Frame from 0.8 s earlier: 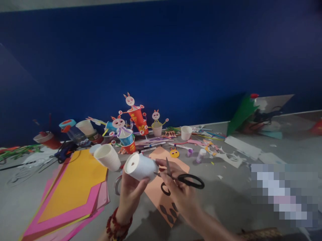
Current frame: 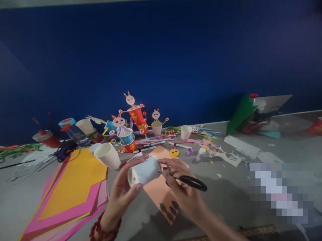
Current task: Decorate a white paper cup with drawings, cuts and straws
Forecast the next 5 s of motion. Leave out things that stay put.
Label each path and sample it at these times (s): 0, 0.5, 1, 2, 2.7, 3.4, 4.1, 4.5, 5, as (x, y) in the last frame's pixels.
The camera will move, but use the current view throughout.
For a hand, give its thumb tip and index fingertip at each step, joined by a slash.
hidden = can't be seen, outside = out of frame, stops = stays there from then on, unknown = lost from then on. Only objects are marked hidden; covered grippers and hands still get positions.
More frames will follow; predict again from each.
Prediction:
small white paper cup with holes: (144, 172) (145, 175) (144, 177) (143, 182) (143, 184) stops
black-handled scissors: (178, 177) (179, 185) (175, 191) (178, 184) (174, 205) (180, 191) (184, 198) (182, 206) (176, 183)
right hand: (167, 172)/(166, 185) (165, 178)/(161, 186) (164, 181)/(161, 186) (163, 179)/(160, 189) (162, 193)/(160, 198) (165, 190)/(161, 196) (166, 198)/(162, 201) (163, 199)/(160, 200) (166, 179)/(160, 183)

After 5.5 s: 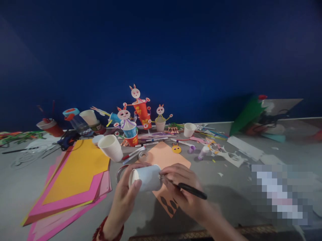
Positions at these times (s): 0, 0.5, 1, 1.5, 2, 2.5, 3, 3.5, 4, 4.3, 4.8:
small white paper cup with holes: (146, 179) (149, 180) (146, 179) (146, 176) (155, 172) (149, 167) (161, 174) (149, 164) (139, 164) (138, 164) (137, 163)
black-handled scissors: (180, 185) (178, 173) (185, 176) (188, 177) (197, 195) (201, 173) (192, 176) (190, 178) (196, 172) stops
left hand: (138, 176)/(143, 167) (155, 195)/(151, 171) (135, 185)/(140, 170) (141, 190)/(142, 165) (149, 187)/(143, 162) (147, 181)/(143, 158) (160, 184)/(162, 165) (147, 173)/(148, 159) (137, 171)/(138, 158) (135, 173)/(137, 158) (134, 167)/(130, 148)
right hand: (167, 180)/(162, 187) (168, 167)/(165, 169) (177, 167)/(167, 170) (175, 174)/(166, 172) (182, 194)/(173, 200) (192, 170)/(186, 169) (197, 170)/(186, 163) (189, 169)/(181, 161) (160, 138)/(160, 135) (160, 138)/(160, 134) unknown

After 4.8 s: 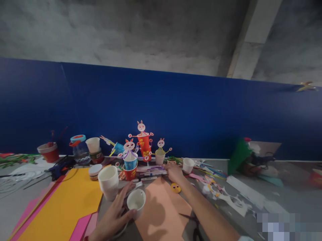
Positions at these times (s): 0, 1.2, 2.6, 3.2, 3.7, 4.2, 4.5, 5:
pale pink straw: hidden (121, 234) hidden hidden (159, 207) (152, 231) (153, 240) (153, 225)
yellow straw: hidden hidden (185, 149) (183, 162) (178, 185) (173, 198) (177, 204) (178, 212)
yellow straw: hidden hidden (187, 151) (186, 163) (183, 188) (179, 207) (184, 216) (203, 216)
left hand: (132, 208)/(132, 183) (163, 217)/(172, 209) unknown

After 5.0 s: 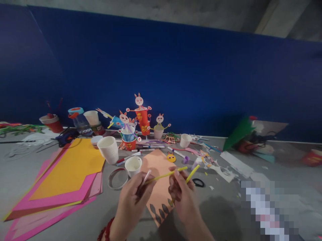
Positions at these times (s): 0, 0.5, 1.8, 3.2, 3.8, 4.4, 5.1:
small white paper cup with holes: (133, 166) (133, 166) (133, 166) (133, 166) (186, 186) (151, 164) (157, 161)
pale pink straw: (143, 183) (145, 179) (148, 176) (138, 189) (138, 189) (123, 187) (144, 192)
yellow straw: (167, 175) (164, 176) (163, 178) (162, 173) (142, 190) (131, 193) (151, 195)
yellow straw: (188, 179) (190, 184) (182, 184) (184, 177) (205, 173) (167, 167) (173, 168)
left hand: (153, 182)/(153, 184) (157, 180)/(158, 182) (161, 179)/(162, 182) (150, 172)/(152, 170) (142, 165)/(147, 174) (135, 172)/(137, 181) (163, 178)/(159, 182)
right hand: (175, 171)/(171, 171) (176, 173)/(171, 173) (163, 176)/(164, 183) (174, 171)/(167, 174) (191, 175)/(194, 174) (158, 162)/(162, 164) unknown

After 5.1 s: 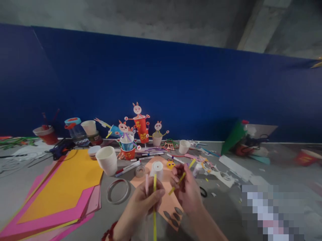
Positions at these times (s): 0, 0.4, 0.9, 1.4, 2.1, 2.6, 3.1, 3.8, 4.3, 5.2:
pale pink straw: (147, 204) (152, 202) (152, 206) (150, 202) (144, 204) (149, 209) (150, 212) (152, 216) stops
yellow straw: (154, 207) (160, 199) (159, 198) (157, 196) (151, 201) (154, 194) (166, 199) (168, 188) stops
yellow straw: (175, 176) (181, 176) (183, 178) (179, 177) (174, 177) (184, 177) (161, 196) (170, 189) stops
left hand: (165, 188)/(162, 191) (166, 181)/(161, 187) (162, 179)/(158, 184) (160, 179)/(157, 182) (151, 181)/(148, 190) (155, 183)/(157, 177) (163, 192)/(163, 177) (169, 194)/(167, 197) (169, 193)/(167, 200) (170, 196)/(167, 201)

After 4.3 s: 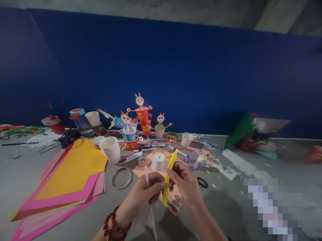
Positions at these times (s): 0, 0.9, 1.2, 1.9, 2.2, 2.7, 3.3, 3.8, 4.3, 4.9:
black-handled scissors: (200, 182) (200, 182) (200, 182) (200, 182) (200, 182) (200, 182) (189, 176) (195, 181) (186, 188) (186, 192)
pale pink straw: (151, 204) (150, 202) (149, 203) (144, 194) (145, 190) (149, 180) (149, 177) (149, 175) (149, 181) (147, 189)
yellow straw: (167, 178) (168, 178) (168, 180) (167, 180) (164, 181) (162, 186) (160, 184) (159, 184) (159, 188) (158, 193)
yellow straw: (169, 179) (170, 179) (170, 181) (169, 181) (166, 182) (164, 186) (163, 184) (162, 183) (161, 189) (161, 192)
right hand: (167, 168)/(170, 174) (167, 169)/(169, 173) (170, 165)/(170, 170) (169, 165)/(171, 171) (166, 168)/(168, 173) (165, 171)/(167, 178) (187, 179)/(188, 178) (200, 187)/(200, 188) (183, 201)/(191, 204) (181, 200)/(192, 204)

